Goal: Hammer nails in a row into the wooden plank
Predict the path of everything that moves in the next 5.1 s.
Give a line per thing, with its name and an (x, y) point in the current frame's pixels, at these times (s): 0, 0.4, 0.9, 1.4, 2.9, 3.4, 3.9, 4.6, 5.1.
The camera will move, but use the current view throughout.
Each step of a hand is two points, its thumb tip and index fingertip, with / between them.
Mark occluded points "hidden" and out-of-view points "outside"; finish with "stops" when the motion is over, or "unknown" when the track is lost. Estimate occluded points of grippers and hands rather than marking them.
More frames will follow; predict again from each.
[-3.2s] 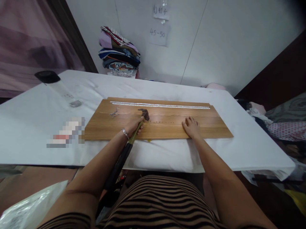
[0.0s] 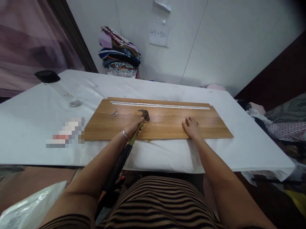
claw hammer with yellow and black handle: (129, 146) (129, 146) (129, 146) (129, 146) (129, 146) (142, 139) (166, 135) (166, 142) (166, 141)
left hand: (143, 117)/(145, 123) (144, 117)/(146, 122) (144, 116)/(146, 122) (144, 117)/(146, 122) (145, 116)/(146, 122) (148, 113)/(149, 114) (155, 113)/(153, 117) (138, 119)/(135, 116) (138, 119)/(136, 116)
right hand: (184, 122)/(185, 119) (184, 122)/(185, 119) (184, 122)/(185, 119) (184, 122)/(185, 119) (184, 123)/(185, 119) (169, 122)/(168, 123) (154, 124)/(156, 127) (153, 132)/(158, 134) (154, 132)/(158, 133)

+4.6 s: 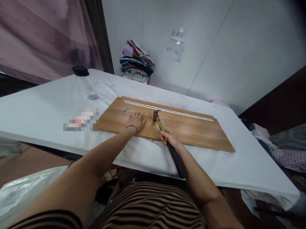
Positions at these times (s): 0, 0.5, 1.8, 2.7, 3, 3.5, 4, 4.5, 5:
right hand: (159, 131)/(162, 135) (160, 131)/(163, 134) (159, 129)/(160, 133) (161, 127)/(162, 130) (162, 128)/(163, 133) (164, 127)/(161, 130) stops

